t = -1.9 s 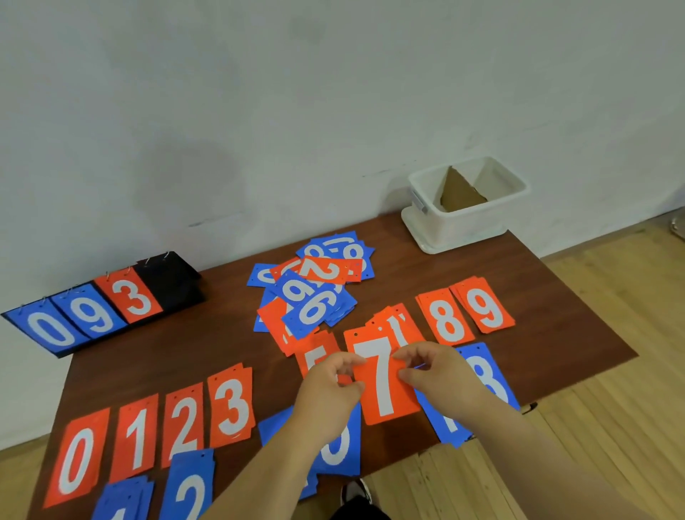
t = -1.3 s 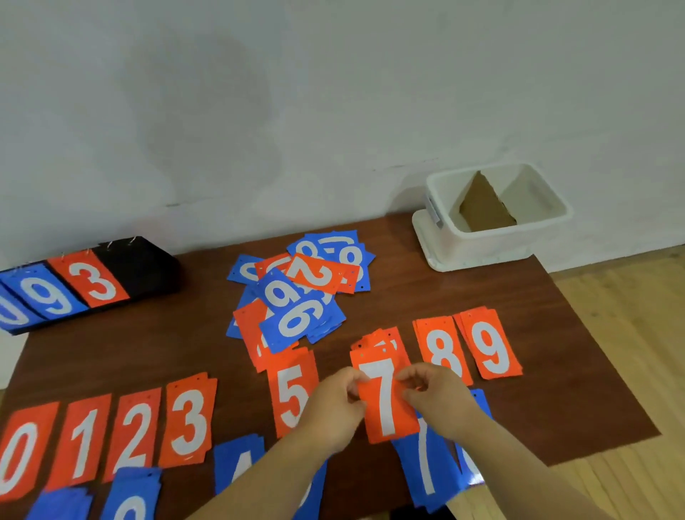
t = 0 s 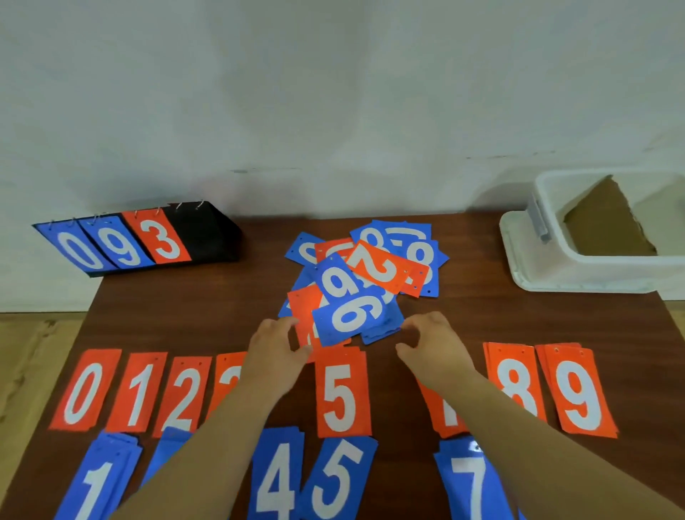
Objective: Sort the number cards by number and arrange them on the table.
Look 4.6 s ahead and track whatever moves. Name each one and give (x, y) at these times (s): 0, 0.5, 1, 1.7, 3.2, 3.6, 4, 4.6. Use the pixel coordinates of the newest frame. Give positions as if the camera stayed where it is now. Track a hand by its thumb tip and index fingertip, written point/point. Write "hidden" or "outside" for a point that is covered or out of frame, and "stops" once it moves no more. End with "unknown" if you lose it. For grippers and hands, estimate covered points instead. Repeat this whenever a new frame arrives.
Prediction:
red number 2 card: (378, 266) (375, 265) (382, 264) (377, 246) outside (429, 490) (238, 486) (40, 435)
red number 4 card: (305, 314) (305, 316) (300, 316) (242, 272) (552, 511) outside (377, 510) (213, 371)
red number 1 card: (410, 278) hidden hidden (393, 283) hidden hidden (395, 278) (395, 278)
left hand: (312, 344)/(296, 316) (306, 308)/(294, 282) (288, 293)/(282, 278) (215, 236)/(209, 223) outside/(484, 459) (415, 503)/(404, 485) outside/(192, 507) outside
right hand: (399, 343)/(402, 323) (376, 281)/(388, 278) (375, 278)/(396, 260) (398, 250)/(400, 230) (510, 499)/(534, 409) outside/(543, 454) (413, 484)/(409, 475) (239, 361)/(236, 338)

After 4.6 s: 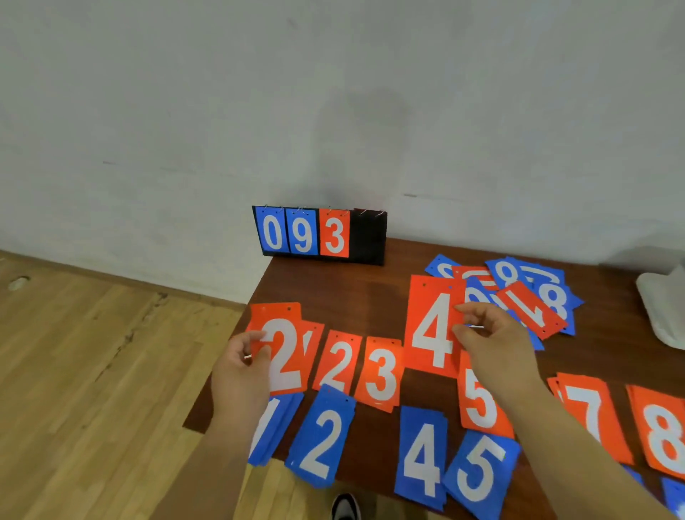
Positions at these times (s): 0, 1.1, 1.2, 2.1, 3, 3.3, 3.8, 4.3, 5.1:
red number 2 card: (277, 348) (339, 355) stops
red number 4 card: (433, 326) (428, 371) stops
red number 4 card: (439, 315) (439, 315) (439, 315) (439, 315) (437, 286) (413, 263) (368, 272) (398, 276) (433, 326)
red number 1 card: (531, 310) (531, 310) (531, 310) (531, 310) (541, 308) (521, 271) (386, 321) (399, 323) (303, 326)
left hand: (263, 341)/(265, 332) (339, 362)/(338, 342) (339, 363)/(338, 342) (419, 328)/(411, 301) (423, 271)/(427, 261) (399, 236)/(399, 227) (358, 267)/(362, 252) (375, 314)/(364, 249) (286, 352)/(296, 333)
right hand: (458, 323)/(459, 304) (446, 365)/(447, 356) (440, 370)/(443, 362) (504, 341)/(515, 329) (562, 312)/(556, 306) (548, 272)/(541, 258) (395, 292)/(383, 281) (419, 288)/(414, 270) (456, 309)/(451, 295)

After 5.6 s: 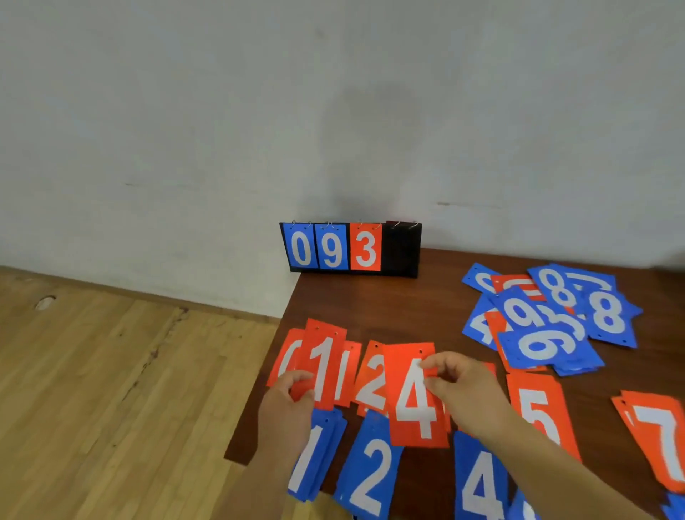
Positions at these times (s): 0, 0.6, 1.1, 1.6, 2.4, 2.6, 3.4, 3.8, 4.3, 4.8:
red number 4 card: (415, 395) (392, 397) (462, 387) (475, 400) (483, 405) stops
red number 1 card: (319, 365) (332, 362) stops
blue number 8 card: (608, 314) (608, 314) (608, 314) (608, 314) (608, 314) (608, 314) (630, 323) (642, 307) (610, 304) (545, 343)
blue number 9 card: (543, 346) (543, 346) (543, 346) (543, 346) (543, 346) (544, 347) (556, 335) (559, 290) (589, 262) (545, 267)
left hand: (312, 388)/(315, 374) (335, 379)/(327, 355) (337, 384)/(336, 365) (340, 386)/(341, 364) (515, 357)/(499, 327) (542, 356)/(525, 325) (542, 325)/(542, 309) (549, 283)/(551, 279) (544, 257)/(572, 250) (524, 326)/(545, 298)
right hand: (428, 376)/(420, 368) (406, 380)/(402, 372) (466, 378)/(469, 361) (476, 395)/(488, 381) (615, 380)/(628, 364) (624, 347)/(642, 338) (639, 340)/(648, 324) (666, 326)/(672, 305) (666, 294)/(658, 271) (608, 309)/(584, 271)

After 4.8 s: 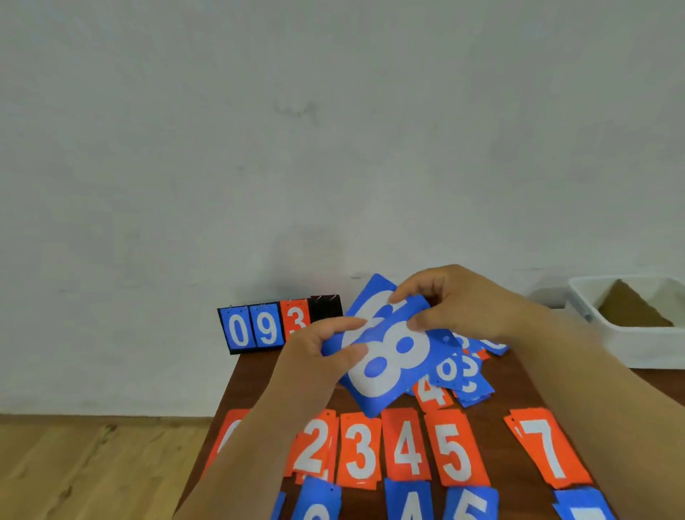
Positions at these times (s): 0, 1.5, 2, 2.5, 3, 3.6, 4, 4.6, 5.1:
blue number 8 card: (387, 355) (297, 342) (388, 376) (595, 475) outside outside outside stops
blue number 9 card: (375, 303) (404, 269) (506, 359) outside outside outside outside stops
left hand: (362, 341)/(368, 320) (281, 355)/(277, 327) (372, 387)/(375, 353) (579, 485)/(590, 457) outside outside/(657, 518) (570, 458)/(533, 429) (418, 388)/(392, 368) (397, 338)/(395, 324)
right hand: (409, 323)/(390, 301) (441, 281)/(429, 264) (534, 374)/(537, 345) outside outside outside (652, 452)/(643, 431) (506, 376)/(508, 357) (476, 330)/(481, 320)

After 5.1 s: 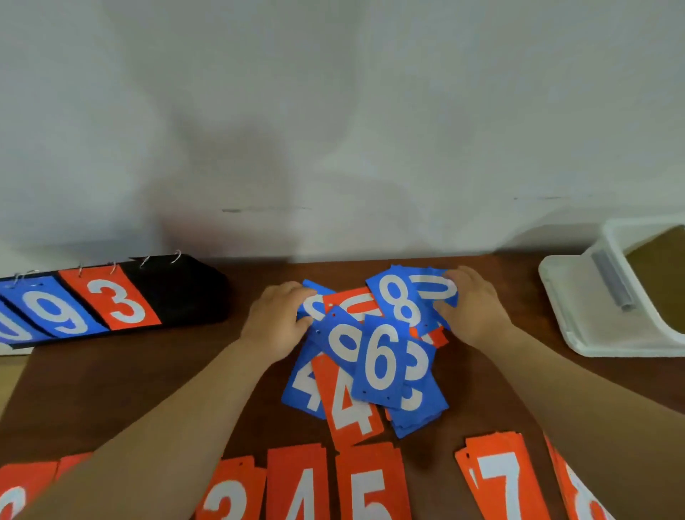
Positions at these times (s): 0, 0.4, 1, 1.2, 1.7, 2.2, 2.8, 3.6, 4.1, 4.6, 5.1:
blue number 0 card: (316, 303) (316, 304) (296, 284) (324, 306) outside outside outside outside outside hidden hidden
blue number 0 card: (430, 286) (435, 291) (468, 275) (463, 312) outside outside outside outside outside outside outside
left hand: (311, 314)/(310, 287) (314, 308)/(320, 273) (280, 282)/(270, 252) (296, 297)/(286, 259) outside unknown
right hand: (436, 301)/(446, 279) (435, 298)/(447, 269) (494, 288)/(490, 266) (487, 336)/(495, 311) outside outside outside outside outside outside outside

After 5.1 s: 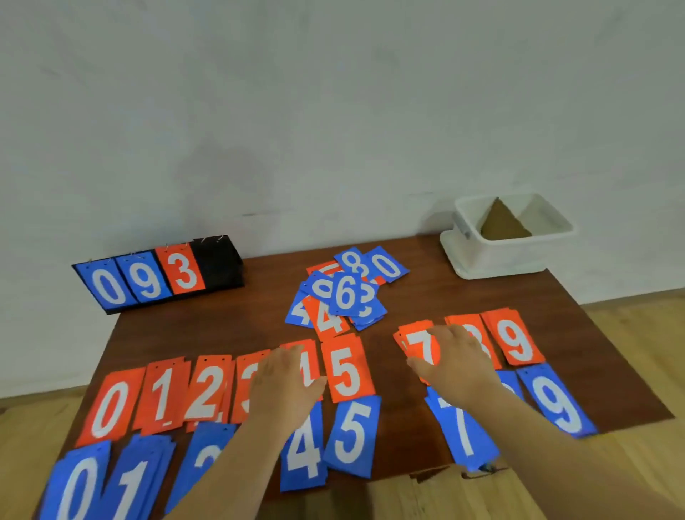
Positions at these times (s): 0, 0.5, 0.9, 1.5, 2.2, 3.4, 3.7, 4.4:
blue number 9 card: (346, 294) (346, 294) (350, 291) (346, 292) (445, 301) (449, 319) (420, 326) (495, 420)
blue number 0 card: (384, 265) (384, 265) (387, 266) (408, 265) (508, 280) (323, 339) (341, 319) (452, 375)
left hand: (326, 374)/(300, 341) (360, 319)/(331, 298) (361, 292)/(336, 275) (346, 286)/(345, 275) (452, 312)/(444, 275) (327, 356)/(326, 322) (392, 348)/(367, 322) (469, 398)/(469, 364)
right hand: (408, 358)/(429, 329) (419, 306)/(425, 285) (386, 272)/(397, 260) (411, 264)/(409, 253) (538, 289)/(540, 270) (492, 309)/(490, 280) (455, 342)/(465, 330) (507, 414)/(505, 404)

